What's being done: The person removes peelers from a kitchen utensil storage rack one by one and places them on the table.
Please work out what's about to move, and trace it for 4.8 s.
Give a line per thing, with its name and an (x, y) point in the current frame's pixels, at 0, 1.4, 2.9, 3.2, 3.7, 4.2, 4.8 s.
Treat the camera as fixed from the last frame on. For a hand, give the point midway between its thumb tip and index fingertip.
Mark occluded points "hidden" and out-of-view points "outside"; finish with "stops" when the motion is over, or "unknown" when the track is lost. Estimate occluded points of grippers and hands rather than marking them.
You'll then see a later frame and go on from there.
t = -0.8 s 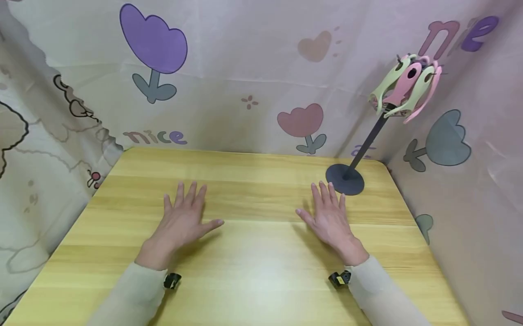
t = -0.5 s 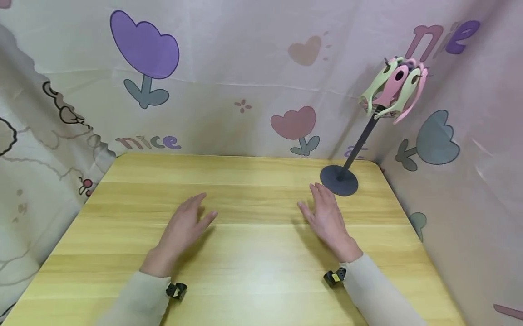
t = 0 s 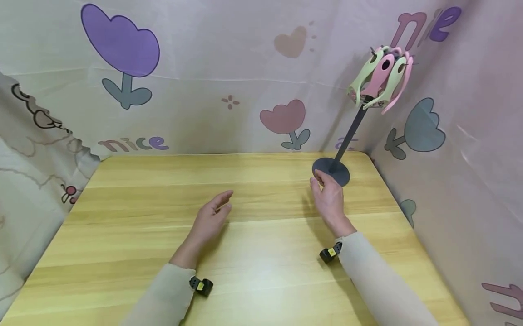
black utensil rack with hanging peelers: (356, 124) (356, 122) (345, 125) (340, 127) (328, 131) (313, 134) (287, 137)
pink peeler: hidden hidden (353, 77) (346, 76) (331, 79) (311, 83) (279, 85)
left hand: (225, 199) (247, 209) (247, 211) (247, 211) (245, 210) (242, 208) (247, 198)
right hand: (310, 175) (338, 147) (330, 137) (324, 138) (313, 142) (298, 146) (273, 151)

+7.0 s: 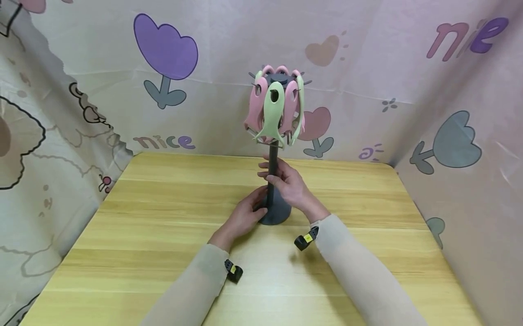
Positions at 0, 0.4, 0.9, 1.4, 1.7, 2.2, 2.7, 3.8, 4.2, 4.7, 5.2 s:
left hand: (262, 197) (258, 198) (242, 187) (236, 159) (240, 141) (249, 112) (256, 106) stops

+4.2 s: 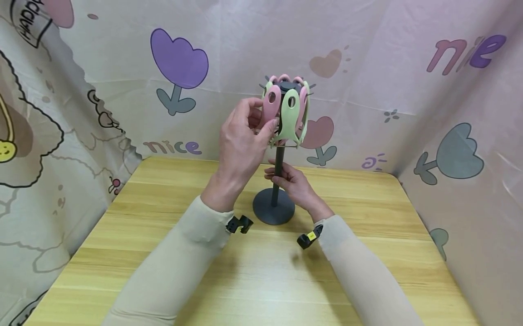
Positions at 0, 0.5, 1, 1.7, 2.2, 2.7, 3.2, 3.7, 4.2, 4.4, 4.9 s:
pink peeler: (270, 111) (270, 112) (271, 112) (269, 110) (262, 108) (240, 115) (223, 140) (225, 176) (233, 190) (235, 193) (235, 197)
left hand: (265, 111) (264, 112) (263, 113) (264, 111) (258, 108) (235, 115) (215, 140) (218, 172) (225, 188) (227, 192) (228, 198)

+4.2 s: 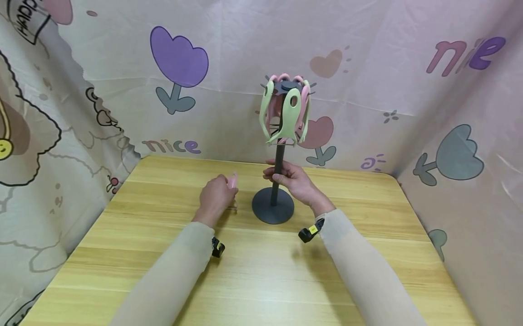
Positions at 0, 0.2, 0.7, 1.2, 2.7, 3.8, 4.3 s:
left hand: (225, 188) (227, 191) (228, 197) (229, 199) (230, 197) (224, 164) (242, 122)

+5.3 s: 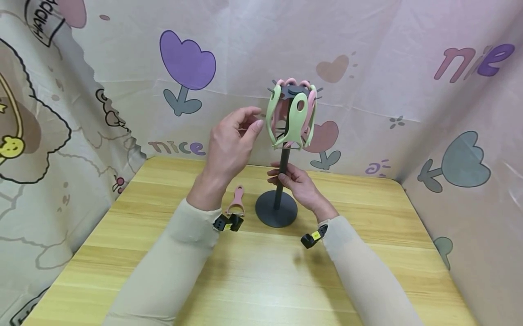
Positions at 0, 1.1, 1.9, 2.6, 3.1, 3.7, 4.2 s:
light green peeler: (271, 112) (272, 111) (268, 110) (259, 110) (240, 128) (226, 163) (217, 180)
left hand: (257, 117) (269, 114) (265, 110) (255, 112) (235, 129) (220, 163) (211, 182)

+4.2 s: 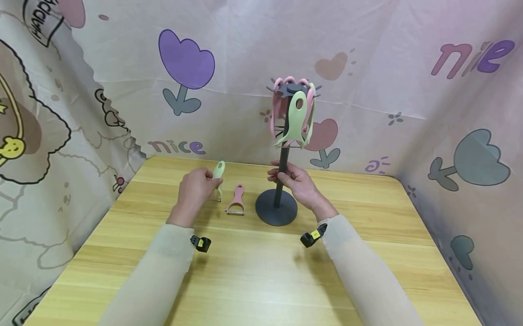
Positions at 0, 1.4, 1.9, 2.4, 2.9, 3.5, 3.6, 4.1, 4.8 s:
light green peeler: (217, 179) (219, 197) stops
left hand: (210, 181) (212, 197) (213, 198) (214, 198) (214, 198) (212, 195) (211, 194) (212, 189) (223, 175)

